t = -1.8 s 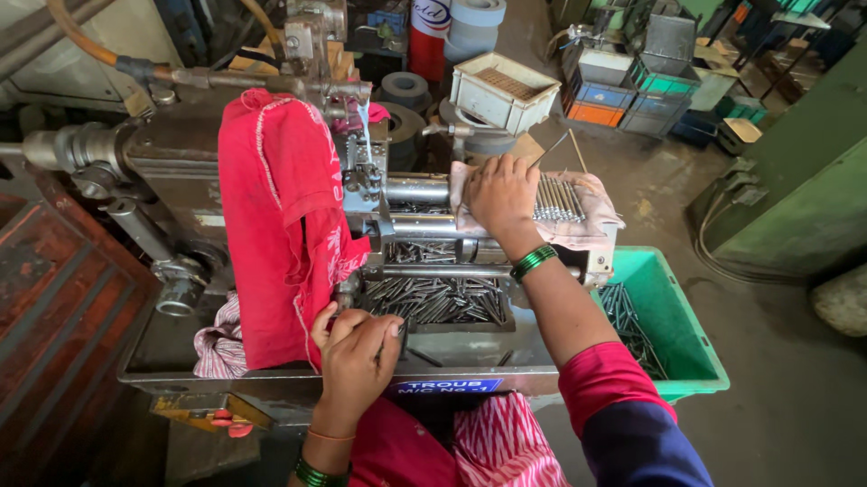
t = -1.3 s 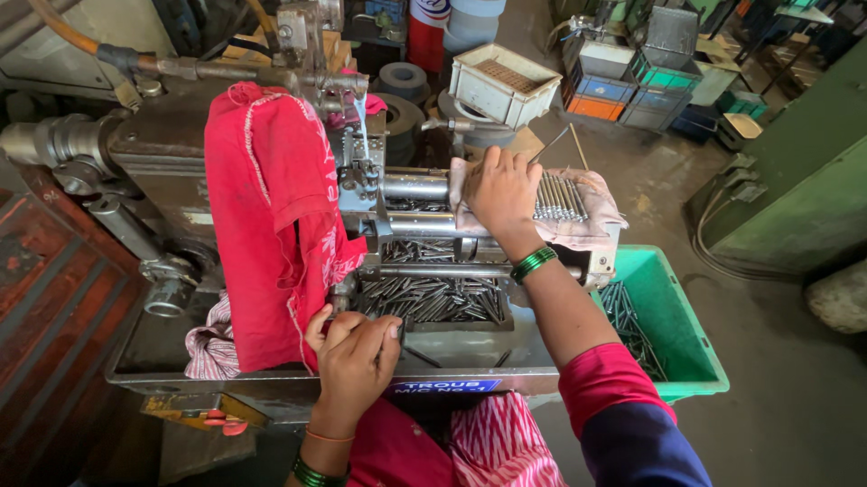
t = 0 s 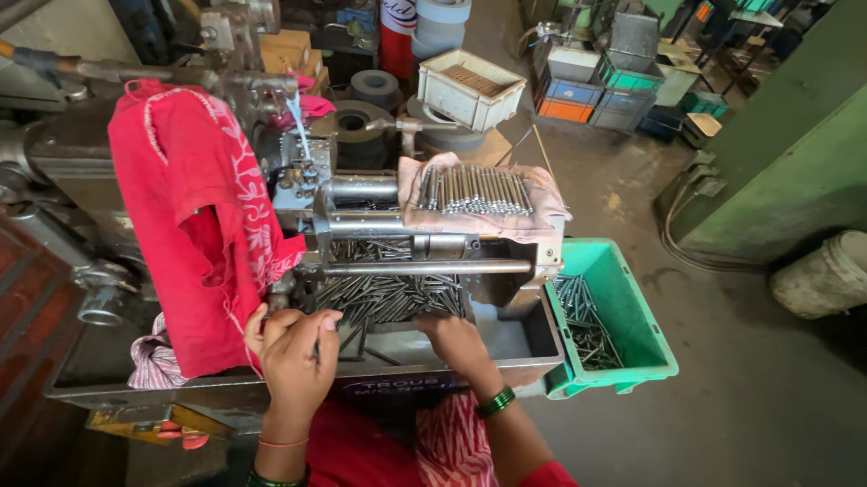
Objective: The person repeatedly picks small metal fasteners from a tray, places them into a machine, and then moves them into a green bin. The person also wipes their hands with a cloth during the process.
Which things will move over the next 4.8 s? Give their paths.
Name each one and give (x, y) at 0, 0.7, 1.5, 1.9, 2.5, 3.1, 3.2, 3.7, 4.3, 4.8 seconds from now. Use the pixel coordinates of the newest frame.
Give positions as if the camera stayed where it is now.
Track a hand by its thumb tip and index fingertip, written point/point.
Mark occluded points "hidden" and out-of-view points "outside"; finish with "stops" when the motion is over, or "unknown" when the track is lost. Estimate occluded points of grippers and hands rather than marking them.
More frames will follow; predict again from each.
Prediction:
left hand: (329, 319)/(336, 317) (324, 333)/(317, 303) (317, 327)/(318, 311) (305, 330)/(316, 318) (307, 315)/(320, 307) (306, 321)/(317, 313) (306, 322)/(316, 315) (307, 325)/(315, 314) (312, 327)/(322, 316) (309, 334)/(320, 325)
right hand: (423, 330)/(416, 321) (423, 331)/(419, 325) (422, 333)/(419, 325) (424, 336)/(424, 337) (428, 333)/(426, 334) (432, 327)/(423, 322) stops

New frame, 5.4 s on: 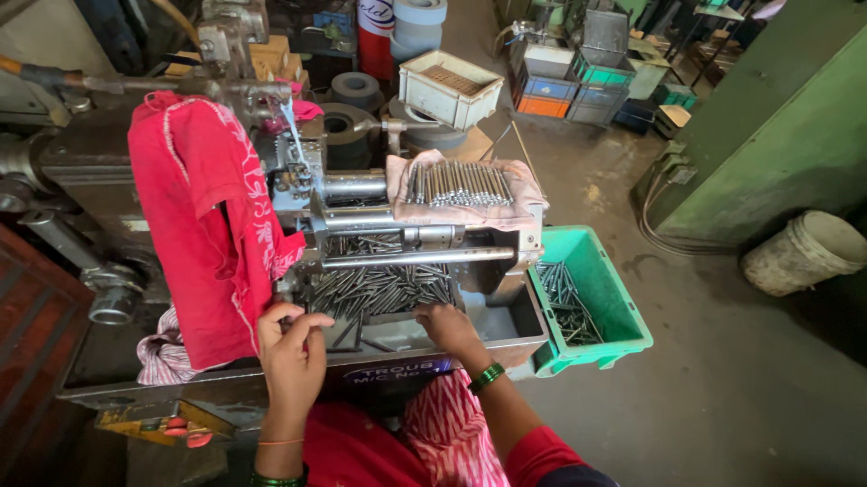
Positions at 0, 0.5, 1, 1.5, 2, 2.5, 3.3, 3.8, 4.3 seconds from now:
small steel rod: hidden (419, 295) (332, 175) (327, 186) (316, 171) (356, 164) (310, 160) hidden hidden
right hand: (418, 319)/(415, 316) (413, 297)/(418, 292) (323, 167)/(328, 171) (301, 159)/(304, 171) (305, 163)/(304, 164) (355, 141)/(350, 155) (334, 151)/(322, 152) (324, 152)/(297, 152) (335, 168)/(307, 160)

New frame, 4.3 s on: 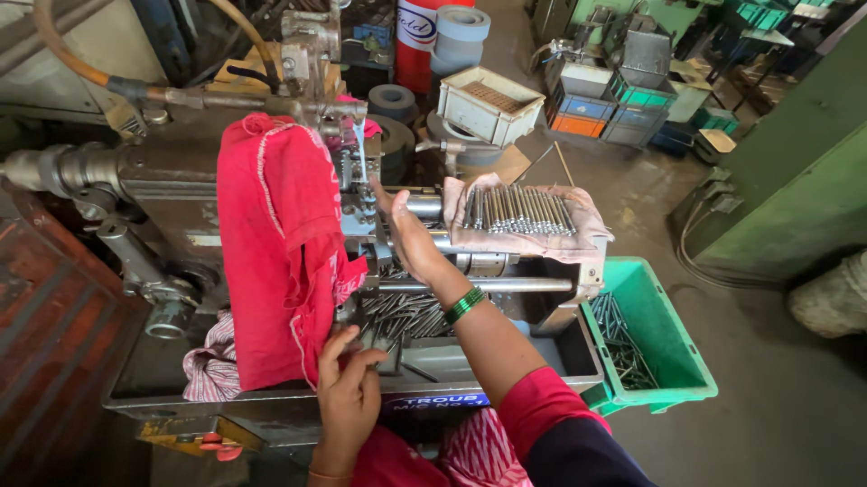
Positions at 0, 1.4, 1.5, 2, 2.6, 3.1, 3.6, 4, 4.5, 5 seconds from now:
small steel rod: hidden hidden hidden hidden hidden (468, 277) (465, 321) (463, 350) stops
left hand: (367, 365)/(378, 354) (354, 369)/(343, 329) (356, 369)/(343, 328) (353, 367)/(343, 327) (353, 363)/(340, 323) (358, 364)/(340, 320) (369, 370)/(339, 322) (402, 389)/(387, 358) (407, 393)/(404, 383) (406, 396)/(402, 384)
right hand: (405, 193)/(370, 181) (420, 190)/(391, 197) (407, 216)/(404, 204) (488, 198)/(498, 188) (490, 201)/(494, 182) (464, 282)/(459, 266) (461, 344)/(453, 333) (459, 349)/(455, 340) stops

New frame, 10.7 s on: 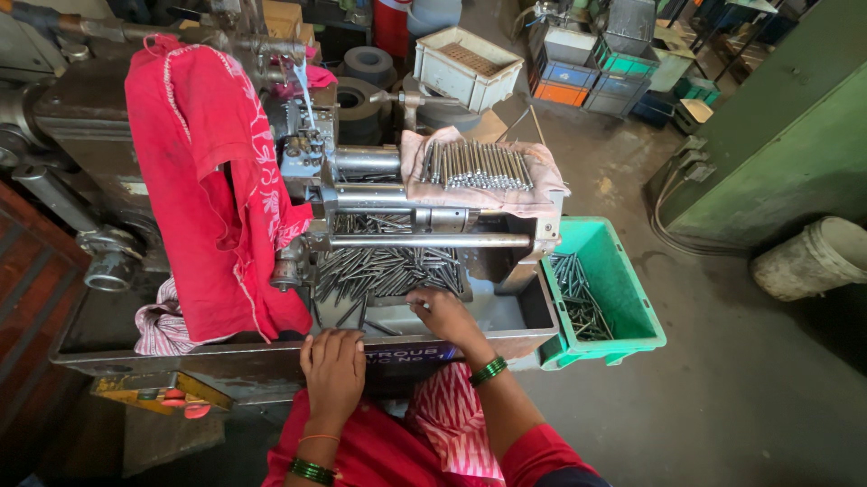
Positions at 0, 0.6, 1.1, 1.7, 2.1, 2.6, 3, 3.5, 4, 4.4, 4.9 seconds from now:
small steel rod: (425, 306) (425, 304) (370, 228) (341, 158) (336, 159) (328, 142) (366, 129) (316, 131) hidden hidden hidden
right hand: (412, 307)/(409, 297) (413, 306)/(409, 294) (373, 232)/(372, 232) (312, 120)/(319, 138) (306, 128)/(311, 141) (317, 130)/(321, 143) (368, 110)/(359, 115) (341, 128)/(332, 124) (333, 115)/(308, 121) (346, 117)/(317, 124) (357, 146)/(375, 151)

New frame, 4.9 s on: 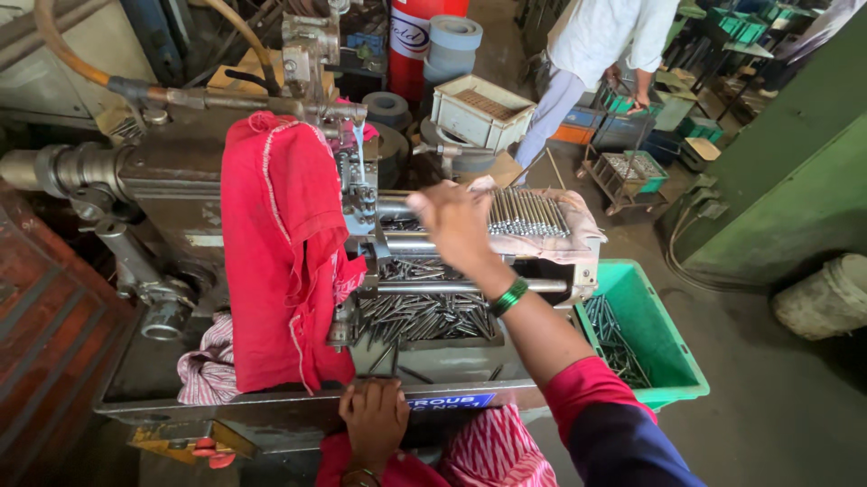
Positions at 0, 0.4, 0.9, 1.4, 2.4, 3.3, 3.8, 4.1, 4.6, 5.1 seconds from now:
small steel rod: hidden hidden (459, 245) (459, 287) (458, 358) stops
right hand: (415, 200)/(427, 203) (479, 201)/(488, 191) (466, 268)/(460, 257) (447, 354)/(437, 347) (449, 356)/(442, 350) stops

